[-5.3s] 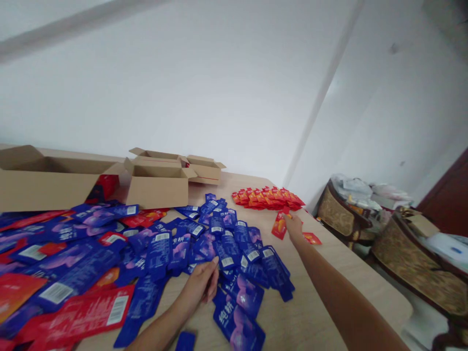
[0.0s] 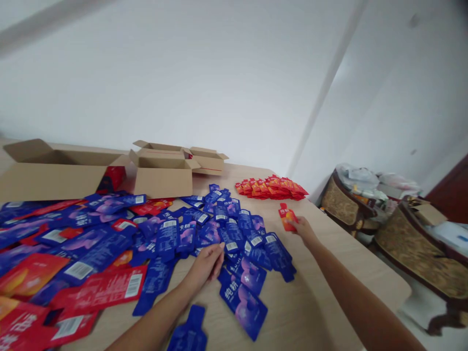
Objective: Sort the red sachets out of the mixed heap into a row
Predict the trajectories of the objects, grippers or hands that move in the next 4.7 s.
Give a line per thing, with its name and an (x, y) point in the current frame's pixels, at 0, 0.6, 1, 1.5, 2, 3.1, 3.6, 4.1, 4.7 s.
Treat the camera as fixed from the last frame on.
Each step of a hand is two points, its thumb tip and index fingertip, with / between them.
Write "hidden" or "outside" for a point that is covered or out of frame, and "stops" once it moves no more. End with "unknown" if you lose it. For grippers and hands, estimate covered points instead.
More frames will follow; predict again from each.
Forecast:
red sachet: (287, 217) (218, 239) (241, 202) (260, 189) (272, 181) hidden hidden hidden hidden
left hand: (224, 242)/(222, 260) (227, 249)/(225, 263) (220, 241)/(214, 270) unknown
right hand: (285, 221)/(289, 221) (226, 243)/(225, 240) (249, 205)/(246, 208) unknown

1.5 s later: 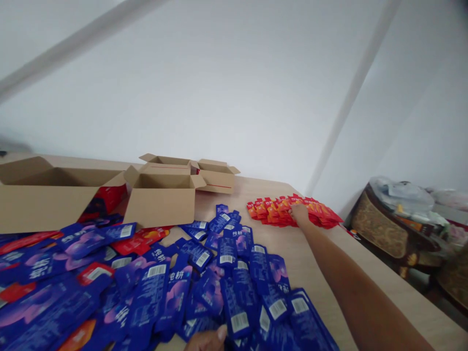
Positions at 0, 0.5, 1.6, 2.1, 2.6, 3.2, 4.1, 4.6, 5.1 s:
red sachet: (282, 222) (296, 207) hidden hidden hidden hidden hidden hidden hidden
red sachet: (95, 274) (95, 274) hidden hidden hidden hidden (212, 299) (209, 290) (204, 286)

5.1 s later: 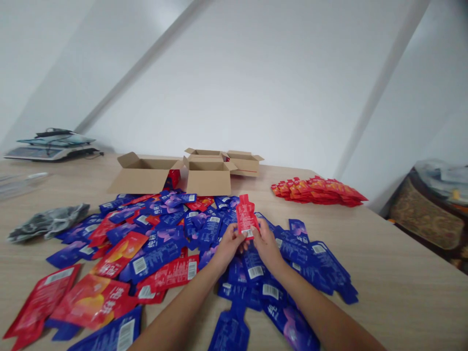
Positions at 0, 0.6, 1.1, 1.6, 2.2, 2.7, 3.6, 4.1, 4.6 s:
red sachet: (246, 216) (230, 221) (269, 192) (270, 191) (270, 191) (270, 191) (270, 191) hidden hidden
red sachet: (200, 204) (200, 204) (200, 204) (200, 204) (200, 204) (208, 201) (235, 218) (259, 194) (272, 189)
left hand: (249, 231)/(245, 227) (234, 216)/(243, 216) (242, 230)/(249, 231) (242, 228)/(246, 228) (196, 215)/(201, 210) (210, 205)/(215, 203) (251, 232)/(248, 240) (240, 229)/(238, 248) (241, 233)/(239, 251)
right hand: (252, 227)/(249, 222) (245, 219)/(244, 228) (271, 189)/(270, 190) unknown

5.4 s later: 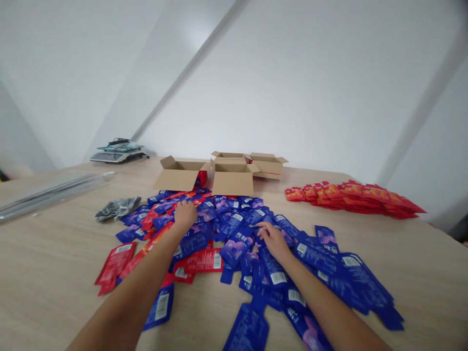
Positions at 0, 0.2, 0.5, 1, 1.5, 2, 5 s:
red sachet: (198, 206) (200, 206) (200, 197) (262, 217) (275, 197) (301, 191) hidden
left hand: (198, 209)/(195, 207) (206, 208)/(201, 212) (203, 195)/(201, 200) (266, 228)/(264, 228) (259, 231)/(260, 231) (259, 234)/(261, 233) (229, 208)/(225, 210)
right hand: (263, 230)/(257, 226) (263, 229)/(257, 227) (262, 226)/(258, 225) (264, 224)/(263, 229) (285, 202)/(286, 209) (303, 187)/(301, 188) (282, 198)/(279, 202)

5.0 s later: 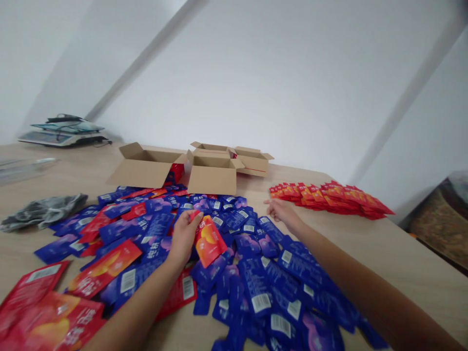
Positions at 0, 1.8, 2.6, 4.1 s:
left hand: (205, 215)/(201, 216) (244, 247)/(244, 256) (161, 223)/(160, 220) (241, 241)/(240, 240)

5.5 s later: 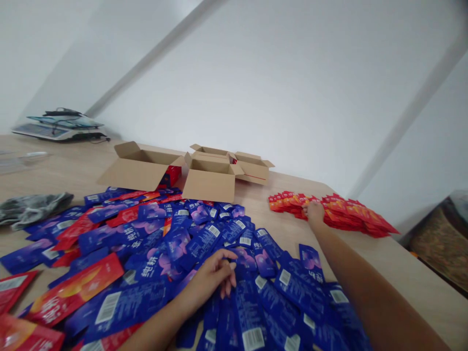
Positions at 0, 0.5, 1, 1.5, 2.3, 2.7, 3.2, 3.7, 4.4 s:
red sachet: hidden hidden (172, 222) (192, 230) (245, 251) (237, 249) (305, 201) (300, 204) hidden
left hand: (239, 262)/(238, 260) (174, 228)/(175, 227) (177, 227)/(169, 230) unknown
right hand: (306, 199)/(304, 203) (257, 247)/(254, 243) (246, 260)/(241, 260) (247, 259)/(241, 259) (244, 274)/(241, 265) (247, 261)/(245, 267) (307, 195)/(304, 203) (304, 200)/(303, 205) (247, 271)/(241, 267)

